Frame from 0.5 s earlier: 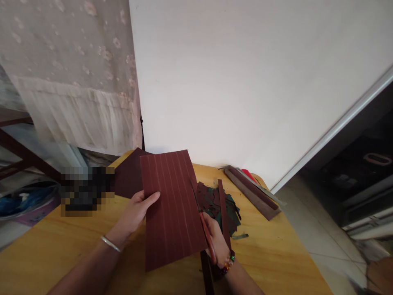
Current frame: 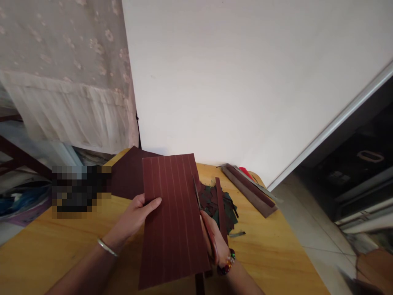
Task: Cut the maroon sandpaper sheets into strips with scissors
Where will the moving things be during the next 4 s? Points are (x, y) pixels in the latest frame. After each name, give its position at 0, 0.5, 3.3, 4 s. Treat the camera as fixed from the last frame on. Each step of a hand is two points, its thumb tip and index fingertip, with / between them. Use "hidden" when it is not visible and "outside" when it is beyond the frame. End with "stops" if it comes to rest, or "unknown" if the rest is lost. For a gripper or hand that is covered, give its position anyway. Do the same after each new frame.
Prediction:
maroon sandpaper sheet with white lines: (173, 215) (175, 215) (179, 221) (182, 228)
left hand: (166, 198)/(167, 201) (166, 198)/(168, 199) (171, 203)/(174, 205) (174, 210)/(177, 207)

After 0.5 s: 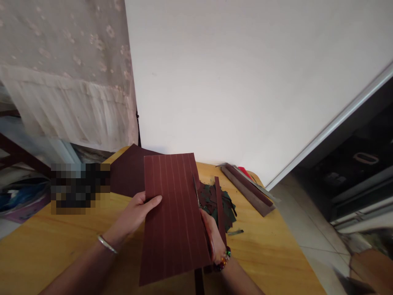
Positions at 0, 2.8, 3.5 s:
maroon sandpaper sheet with white lines: (174, 213) (178, 219) (181, 226)
left hand: (165, 196)/(168, 197) (170, 201)/(173, 203) (174, 208)/(177, 205)
right hand: (198, 211)/(182, 217) (196, 214)/(192, 216) (194, 214)/(194, 213)

